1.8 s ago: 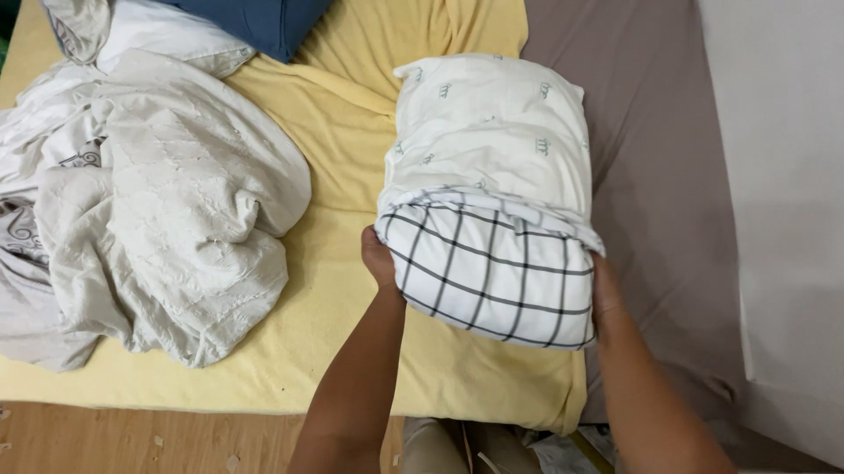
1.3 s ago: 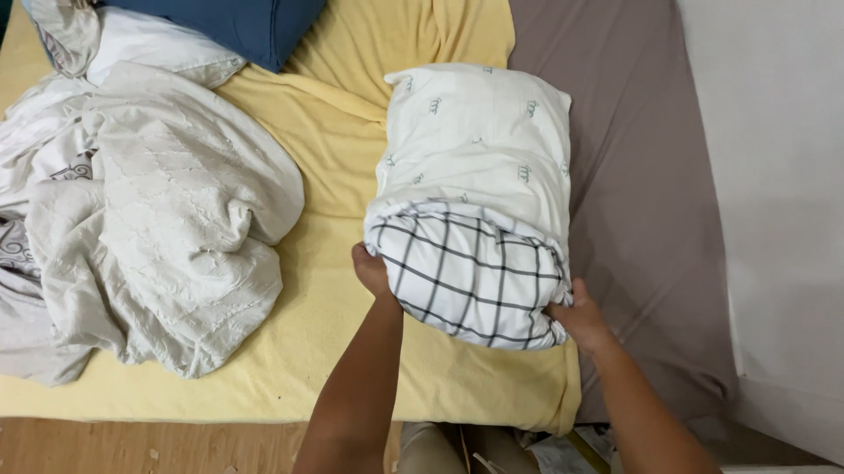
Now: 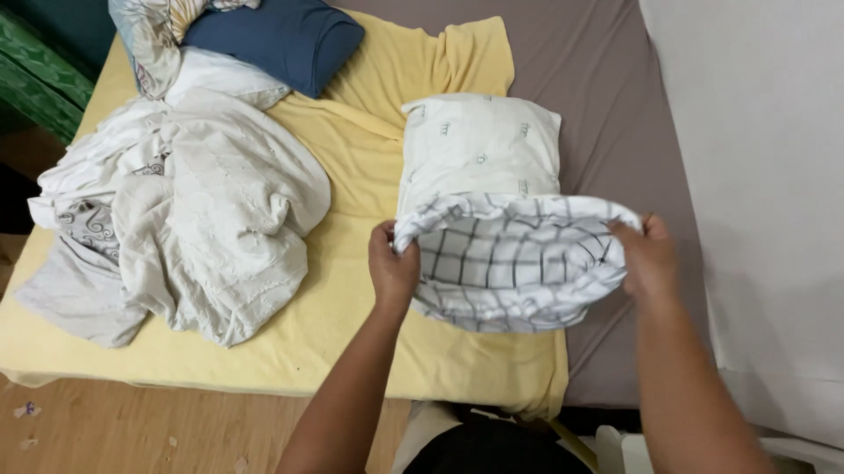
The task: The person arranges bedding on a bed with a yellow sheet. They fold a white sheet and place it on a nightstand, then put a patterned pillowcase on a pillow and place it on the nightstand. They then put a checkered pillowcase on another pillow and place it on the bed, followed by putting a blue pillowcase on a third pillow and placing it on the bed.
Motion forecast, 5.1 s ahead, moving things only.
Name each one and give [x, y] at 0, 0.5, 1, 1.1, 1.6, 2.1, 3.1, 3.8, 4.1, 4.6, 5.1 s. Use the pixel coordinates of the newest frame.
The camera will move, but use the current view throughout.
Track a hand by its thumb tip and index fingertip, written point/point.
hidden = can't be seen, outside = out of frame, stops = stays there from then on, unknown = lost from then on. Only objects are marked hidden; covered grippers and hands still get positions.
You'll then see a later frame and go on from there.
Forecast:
white checkered pillowcase: [512, 261] [518, 154] [497, 171] [489, 188] [457, 173] [447, 187] [434, 175] [444, 170] [540, 118] [422, 150] [365, 152]
white pillow with green logos: [480, 178] [482, 231] stops
left hand: [409, 237]/[398, 226] [362, 86]/[361, 91] [384, 232]/[368, 217] [405, 268]/[392, 256] [507, 212]/[507, 208] [325, 77]/[347, 71] [554, 233]/[483, 170] [474, 169]/[466, 152] [409, 192]/[402, 179] [328, 152]/[339, 137] [317, 233]/[300, 206]
right hand: [615, 223]/[626, 224] [699, 124]/[725, 96] [600, 250]/[618, 221] [571, 277]/[586, 252] [510, 235]/[507, 184] [616, 164]/[618, 159] [496, 129]/[460, 79] [516, 168]/[475, 97] [719, 38]/outside [471, 201]/[493, 121] [306, 136]/[288, 137]

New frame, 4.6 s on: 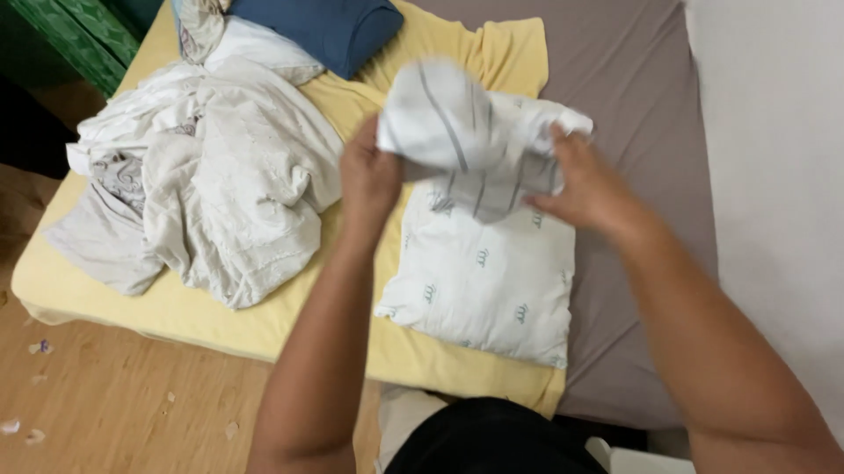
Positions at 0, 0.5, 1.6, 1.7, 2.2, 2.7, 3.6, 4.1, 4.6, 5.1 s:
white checkered pillowcase: [468, 142] [409, 137] [195, 163] stops
white pillow with green logos: [485, 237] [485, 237] [485, 237] [485, 237] [485, 237] [485, 237] [485, 237] [501, 216] [603, 222] [682, 282]
left hand: [400, 132]/[412, 118] [364, 210]/[349, 182] [399, 201]/[363, 157] [435, 220]/[410, 177] [540, 259]/[520, 225] [514, 224]/[492, 197] [526, 221]/[520, 197] [466, 210]/[429, 209] [546, 202]/[530, 201] [630, 308]/[613, 268]
right hand: [524, 198]/[557, 122] [380, 113]/[360, 112] [484, 212]/[484, 205] [518, 232]/[521, 225] [574, 259]/[588, 262] [522, 231]/[545, 227] [546, 226]/[574, 232] [551, 236]/[563, 255] [689, 238]/[693, 246] [717, 307]/[771, 314]

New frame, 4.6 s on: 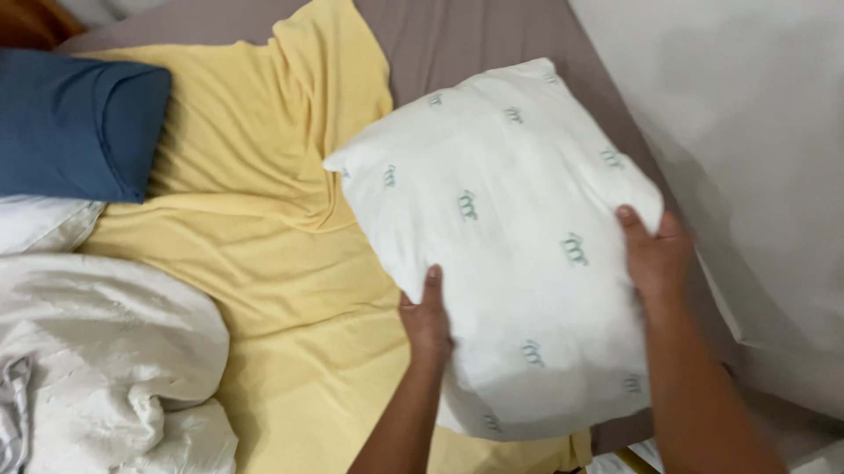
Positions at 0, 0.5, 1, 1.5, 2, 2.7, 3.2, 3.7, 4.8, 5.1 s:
white pillow with green logos: [514, 250] [643, 257] [623, 260] [606, 240] stops
pillow in blue pillowcase: [76, 125] [76, 125] [76, 125] [76, 125] [76, 125] [76, 125] [76, 125] [76, 125] [76, 125] [8, 120]
left hand: [435, 268]/[418, 263] [603, 320]/[557, 278] [607, 326]/[605, 280] [570, 364]/[563, 313] [417, 380]/[385, 328] [240, 466]/[172, 440] [171, 462]/[90, 441] [45, 335]/outside [39, 171]/outside [46, 162]/[1, 112]
right hand: [622, 209]/[630, 209] [693, 256]/[755, 233] [623, 291]/[658, 271] [607, 321]/[641, 289] [430, 340]/[438, 293] [234, 453]/[212, 403] [173, 430]/[138, 383] [49, 313]/[10, 260] [37, 170]/outside [50, 175]/[7, 110]

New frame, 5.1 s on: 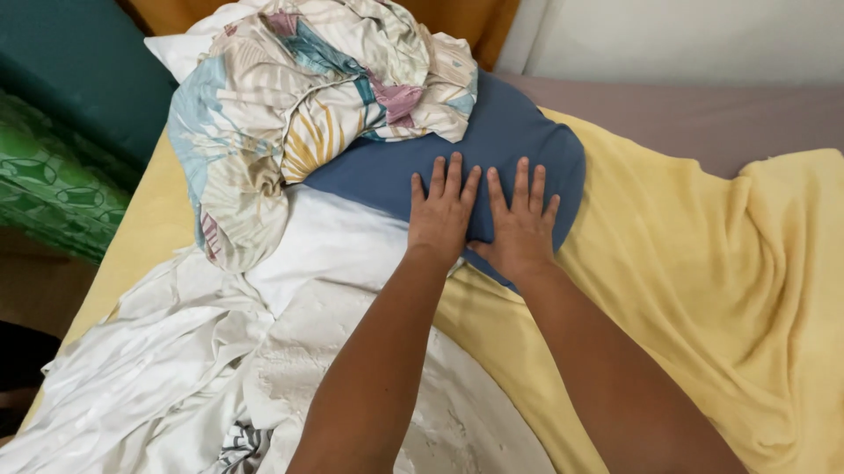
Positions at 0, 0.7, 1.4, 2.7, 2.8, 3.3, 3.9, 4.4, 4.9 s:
pillow in blue pillowcase: [448, 161] [507, 209] outside outside outside outside outside outside outside
crumpled floral sheet: [303, 105] [356, 149] outside [240, 367] stops
left hand: [468, 230]/[477, 167] [488, 287]/[477, 291] unknown
right hand: [472, 251]/[492, 171] [505, 316]/[509, 293] unknown

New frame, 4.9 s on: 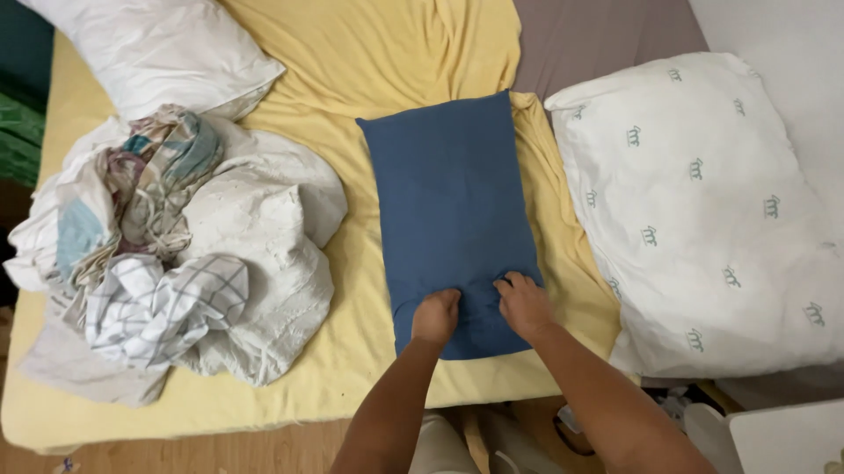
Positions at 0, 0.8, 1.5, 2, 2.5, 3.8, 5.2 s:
pillow in blue pillowcase: [455, 224] [462, 223] [538, 207] [571, 233] [549, 225] [505, 191] [491, 210]
left hand: [456, 301]/[457, 298] [462, 274]/[459, 271] [458, 172]/[479, 179] [592, 242]/[615, 226] [538, 226]/[566, 220] [575, 249]/[573, 253] [504, 228]/[501, 221]
right hand: [501, 302]/[496, 283] [494, 263]/[500, 255] [637, 53]/[636, 32] [508, 101]/[468, 99] [408, 214]/[392, 218] [531, 115]/[562, 132] unknown

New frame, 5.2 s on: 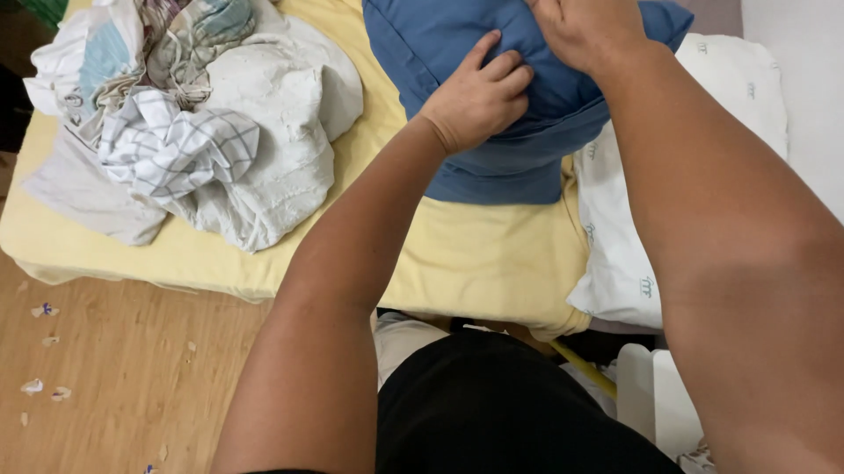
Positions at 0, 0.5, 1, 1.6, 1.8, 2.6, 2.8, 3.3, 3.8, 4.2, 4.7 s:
pillow in blue pillowcase: [508, 92] [494, 95] [490, 95] [500, 95] [487, 111] [472, 103] [476, 117] [498, 112] [529, 108] [537, 108] [552, 145]
left hand: [514, 112]/[513, 107] [504, 57]/[496, 51] [507, 45]/[497, 41] [519, 79]/[527, 36] [546, 119]/[548, 54] [529, 35]/[520, 25] [506, 24]/[501, 19] [556, 61]/[563, 31] [469, 93]/[465, 28] [471, 80]/[475, 66] [510, 102]/[500, 120]

